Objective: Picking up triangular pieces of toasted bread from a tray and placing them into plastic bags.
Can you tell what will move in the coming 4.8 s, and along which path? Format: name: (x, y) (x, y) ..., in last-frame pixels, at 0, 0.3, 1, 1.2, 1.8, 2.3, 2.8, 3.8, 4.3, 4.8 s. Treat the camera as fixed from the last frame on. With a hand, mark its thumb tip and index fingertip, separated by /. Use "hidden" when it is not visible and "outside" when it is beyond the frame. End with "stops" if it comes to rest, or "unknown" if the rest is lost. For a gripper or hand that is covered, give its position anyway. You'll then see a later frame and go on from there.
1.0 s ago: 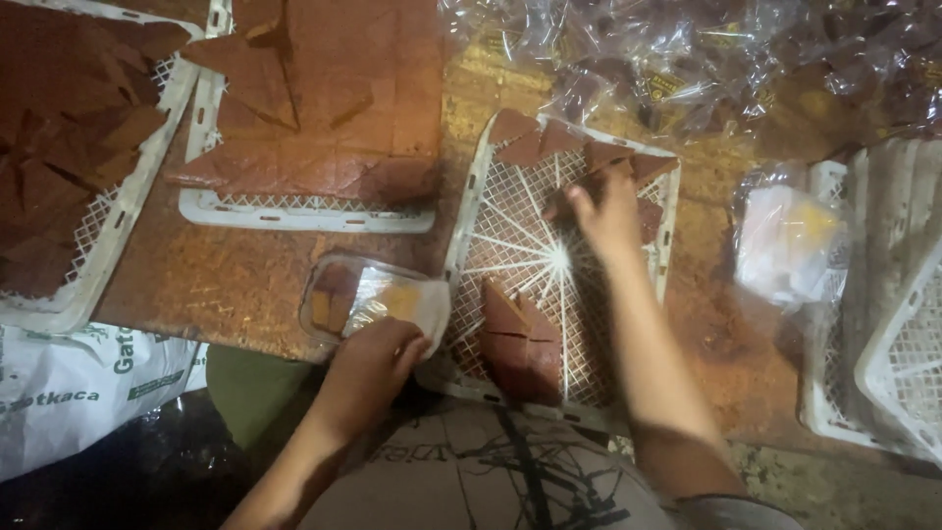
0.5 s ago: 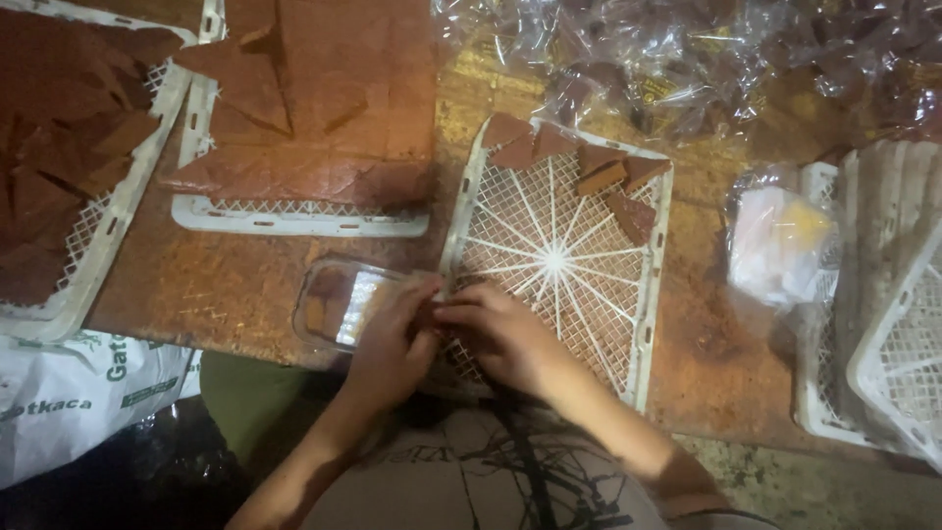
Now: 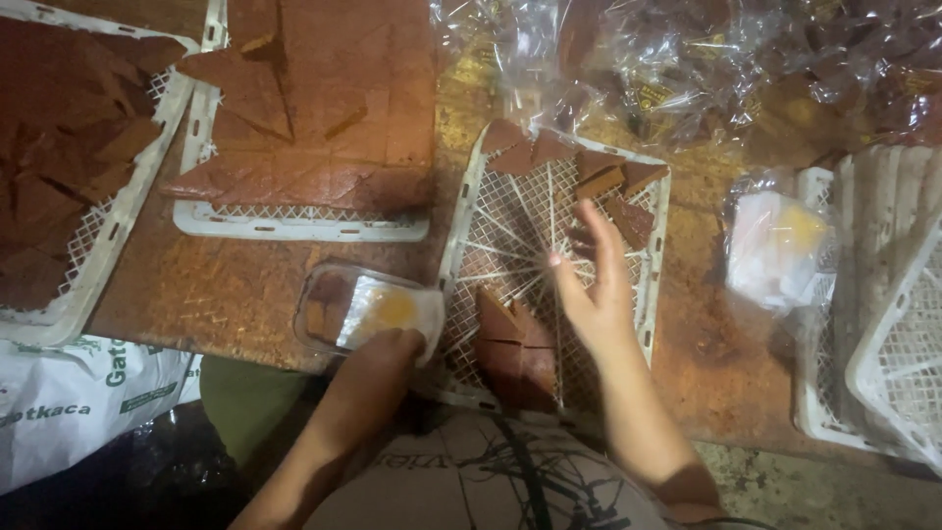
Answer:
triangular toasted bread piece: (496, 318) (486, 312) (525, 277) (471, 315) (474, 325) (515, 336) hidden hidden hidden hidden
triangular toasted bread piece: (533, 330) hidden hidden hidden hidden hidden (525, 309) hidden hidden hidden
triangular toasted bread piece: (539, 368) (539, 368) (539, 368) (539, 368) (539, 368) (539, 368) (539, 368) (539, 368) (554, 322) (509, 332)
small clear plastic bag: (395, 314) (396, 314) (395, 316) (406, 317) (456, 321) (512, 337) hidden hidden hidden hidden
small clear plastic bag: hidden hidden hidden hidden hidden hidden hidden (396, 314) (396, 313) (512, 332)
left hand: (412, 370)/(410, 372) (409, 351)/(414, 335) (399, 347)/(416, 325) (427, 354)/(450, 307) (444, 354)/(472, 294) (486, 390)/(528, 357) (405, 346)/(412, 339) (414, 348)/(401, 361) (411, 352)/(431, 317) (476, 366)/(487, 360)
right hand: (553, 255)/(586, 202) (497, 357)/(477, 289) (519, 303)/(551, 239) (478, 342)/(480, 312) (522, 344)/(492, 327) (519, 327)/(490, 311) (535, 339)/(534, 298) (593, 315)/(586, 286) (556, 340)/(570, 315) (538, 323)/(507, 306)

